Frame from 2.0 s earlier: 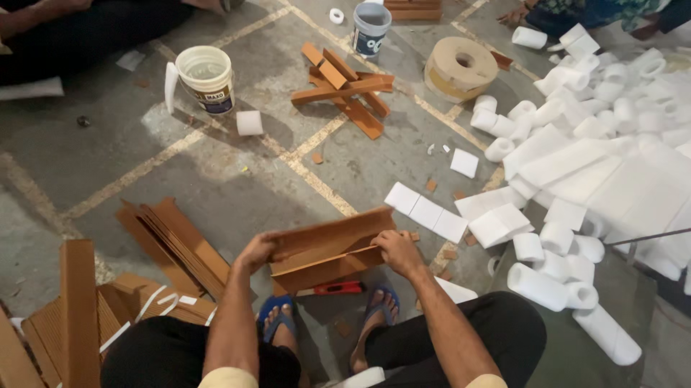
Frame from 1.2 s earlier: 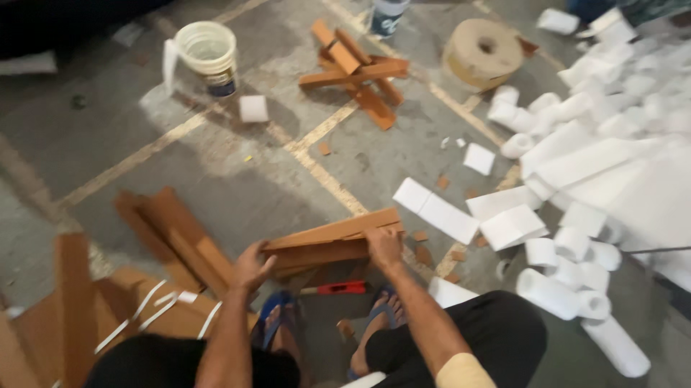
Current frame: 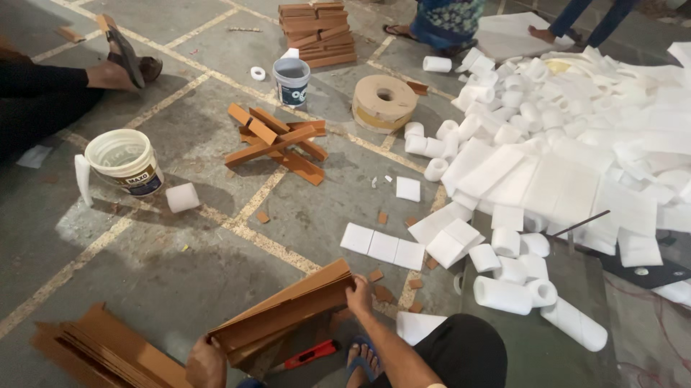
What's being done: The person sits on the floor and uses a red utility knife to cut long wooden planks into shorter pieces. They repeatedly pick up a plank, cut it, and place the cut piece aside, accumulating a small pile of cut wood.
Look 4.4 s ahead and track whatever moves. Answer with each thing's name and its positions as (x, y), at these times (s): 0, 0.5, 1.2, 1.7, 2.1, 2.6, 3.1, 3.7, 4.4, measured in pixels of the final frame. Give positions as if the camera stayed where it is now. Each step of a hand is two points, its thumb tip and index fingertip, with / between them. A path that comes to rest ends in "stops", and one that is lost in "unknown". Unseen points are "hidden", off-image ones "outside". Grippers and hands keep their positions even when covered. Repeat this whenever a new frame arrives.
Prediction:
red utility knife: (308, 355) (308, 355) (307, 365) (316, 357) (309, 315) (303, 322) (301, 322) (294, 305) (315, 306)
notched brown template plank: (285, 316) (299, 306) (297, 312) (290, 309) (293, 304) stops
brown angled plank: (281, 304) (296, 293) (293, 301) (286, 298) (290, 294) stops
left hand: (213, 334)/(208, 333) (254, 313)/(234, 292) (270, 316)/(270, 311) (269, 312)/(275, 307) (278, 305)/(279, 305) (280, 306)/(280, 307) (278, 311)/(280, 309) (281, 305)/(284, 298) (280, 299)/(284, 290)
right hand: (347, 281)/(350, 270) (338, 306)/(344, 309) (309, 357)/(312, 352) (334, 365)/(329, 356) (310, 325)/(314, 312) (305, 334)/(310, 321) (304, 333)/(312, 327) (303, 313)/(308, 308) (313, 316)/(322, 305)

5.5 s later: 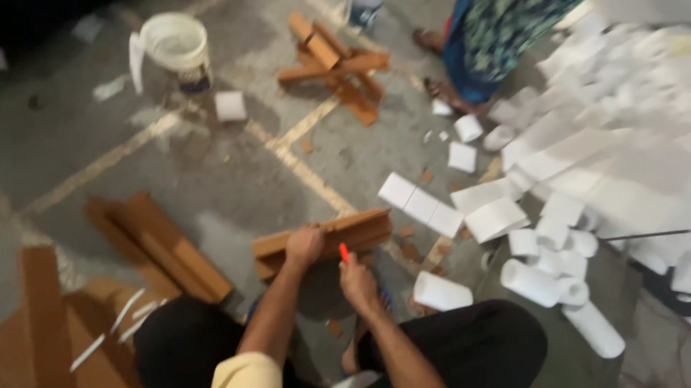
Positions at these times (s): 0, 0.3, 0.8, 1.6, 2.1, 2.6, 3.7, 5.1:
red utility knife: (344, 253) (344, 256) (342, 254) (347, 274) (336, 276) stops
notched brown template plank: (327, 240) (325, 241) (325, 239) (334, 238) (331, 242) (332, 243) (328, 262) (328, 262)
brown angled plank: (326, 230) (325, 230) (325, 230) (331, 228) (328, 227) (329, 220) (388, 213) (339, 170)
left hand: (321, 234)/(322, 234) (320, 237)/(321, 237) (321, 238)/(322, 236) (327, 227)/(329, 225) (316, 247)/(319, 224) (316, 248)/(320, 235) (398, 214)/(401, 211) (335, 172)/(337, 165)
right hand: (342, 263)/(349, 261) (340, 266)/(348, 263) (341, 265)/(350, 263) (351, 280)/(357, 275) (330, 254)/(329, 241) (338, 211)/(335, 212) (400, 222)/(394, 221) (363, 237)/(360, 222)

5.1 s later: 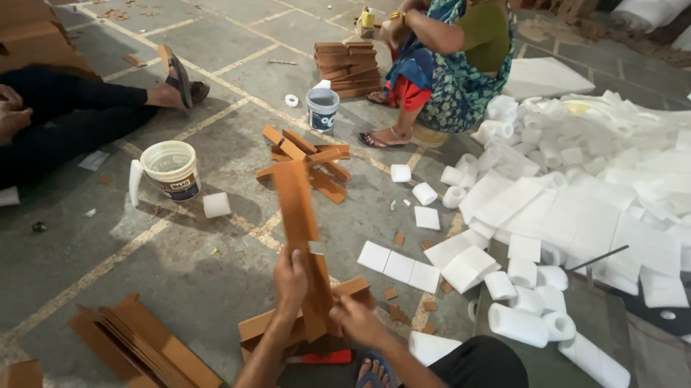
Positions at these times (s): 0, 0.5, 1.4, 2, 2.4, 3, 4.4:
notched brown template plank: (302, 329) (302, 329) (292, 324) (295, 324) (286, 323) (283, 314) (364, 236)
brown angled plank: (306, 248) (302, 255) (284, 141) stops
brown angled plank: hidden hidden (161, 343) (163, 335) (163, 326) (187, 308) (323, 243)
nested bunch of brown planks: (157, 345) (157, 345) (147, 346) (156, 343) (167, 335) (190, 328) (194, 333)
left hand: (296, 250)/(299, 243) (239, 283)/(235, 277) (188, 364)/(155, 376) (180, 345)/(186, 334) (194, 336)/(162, 343) (212, 342)/(183, 349) (315, 278)/(314, 261)
right hand: (336, 308)/(332, 293) (333, 304)/(333, 296) (337, 310)/(339, 294) (347, 306)/(344, 299) (344, 301)/(341, 295) (343, 302)/(338, 293) (371, 266)/(367, 263)

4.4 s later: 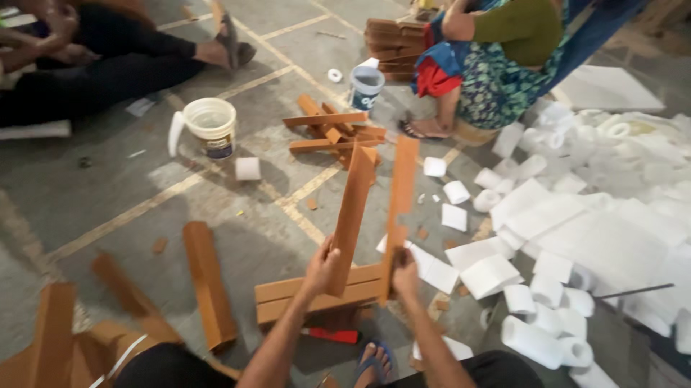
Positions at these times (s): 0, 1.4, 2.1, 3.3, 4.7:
red utility knife: (333, 335) (333, 335) (333, 335) (322, 327) (348, 312)
notched brown template plank: (398, 219) (322, 296) (322, 298) (327, 291) (326, 284)
brown angled plank: (350, 221) (319, 279) (321, 282) (325, 277) (325, 271)
left hand: (336, 253)/(337, 237) (271, 296)/(251, 283) (258, 289)/(252, 283) (307, 282)/(311, 279) (309, 277)/(313, 274)
right hand: (393, 252)/(390, 249) (381, 280)/(397, 260) (382, 274)/(386, 267) (335, 333)/(328, 317) (358, 324)/(352, 305)

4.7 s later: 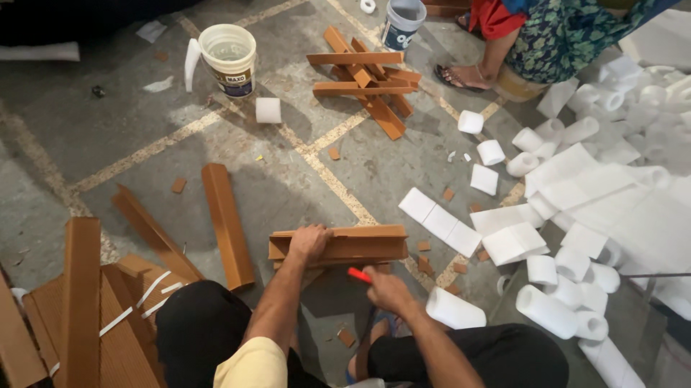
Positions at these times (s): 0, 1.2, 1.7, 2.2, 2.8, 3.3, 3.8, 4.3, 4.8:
red utility knife: (360, 276) (349, 251) (349, 251) (359, 256) (359, 247) (361, 261) (328, 309) (335, 302) (335, 302)
left hand: (323, 238)/(328, 236) (332, 238)/(334, 235) (331, 236)/(332, 235) (340, 235)/(343, 231) (343, 238)/(345, 232) (343, 241)/(343, 242) (334, 241)/(334, 237) (327, 261)/(333, 238) (332, 256)/(339, 243)
right hand: (370, 290)/(365, 271) (347, 260)/(355, 258) (346, 258)/(354, 257) (355, 263)/(364, 262) (358, 254)/(363, 252) (358, 268)/(366, 268) (335, 312)/(338, 307) (353, 245)/(349, 235) (351, 240)/(351, 240)

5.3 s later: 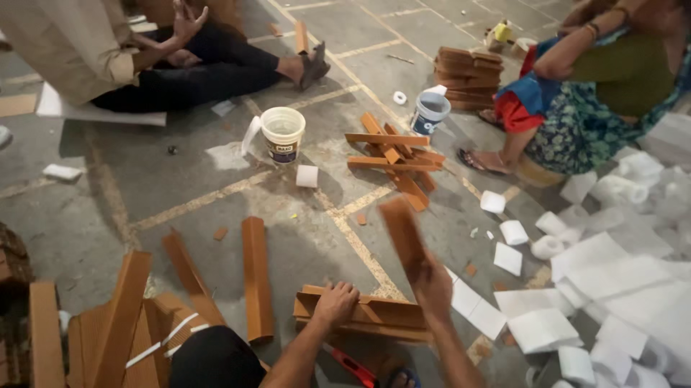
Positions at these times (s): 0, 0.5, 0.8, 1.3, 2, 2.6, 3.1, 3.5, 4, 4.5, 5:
notched brown template plank: (364, 314) (360, 308) (350, 305) (350, 305) (350, 305) (350, 305) (350, 305) (353, 266) (424, 251) (478, 247) (410, 243)
brown angled plank: (411, 253) (435, 281) (440, 283) (435, 286) (424, 286) (370, 227) (383, 129) stops
brown angled plank: hidden hidden hidden hidden hidden hidden (258, 255) (259, 252) (332, 220) (389, 261) (406, 237)
left hand: (354, 301)/(354, 296) (349, 296)/(352, 292) (416, 292)/(419, 278) (422, 283)/(427, 278) (411, 275)/(412, 270) (357, 235)/(355, 228) (276, 279)/(247, 276) (270, 279)/(246, 282) (321, 246)/(336, 239) (369, 278)/(376, 277) (394, 281)/(393, 266)
right hand: (422, 258)/(423, 250) (439, 285)/(436, 280) (444, 289)/(439, 284) (434, 296)/(433, 291) (424, 293)/(419, 299) (394, 292)/(398, 281) (395, 248)/(401, 239) (390, 287)/(386, 281) (446, 276)/(449, 272) (471, 284)/(472, 280) (407, 287)/(415, 280)

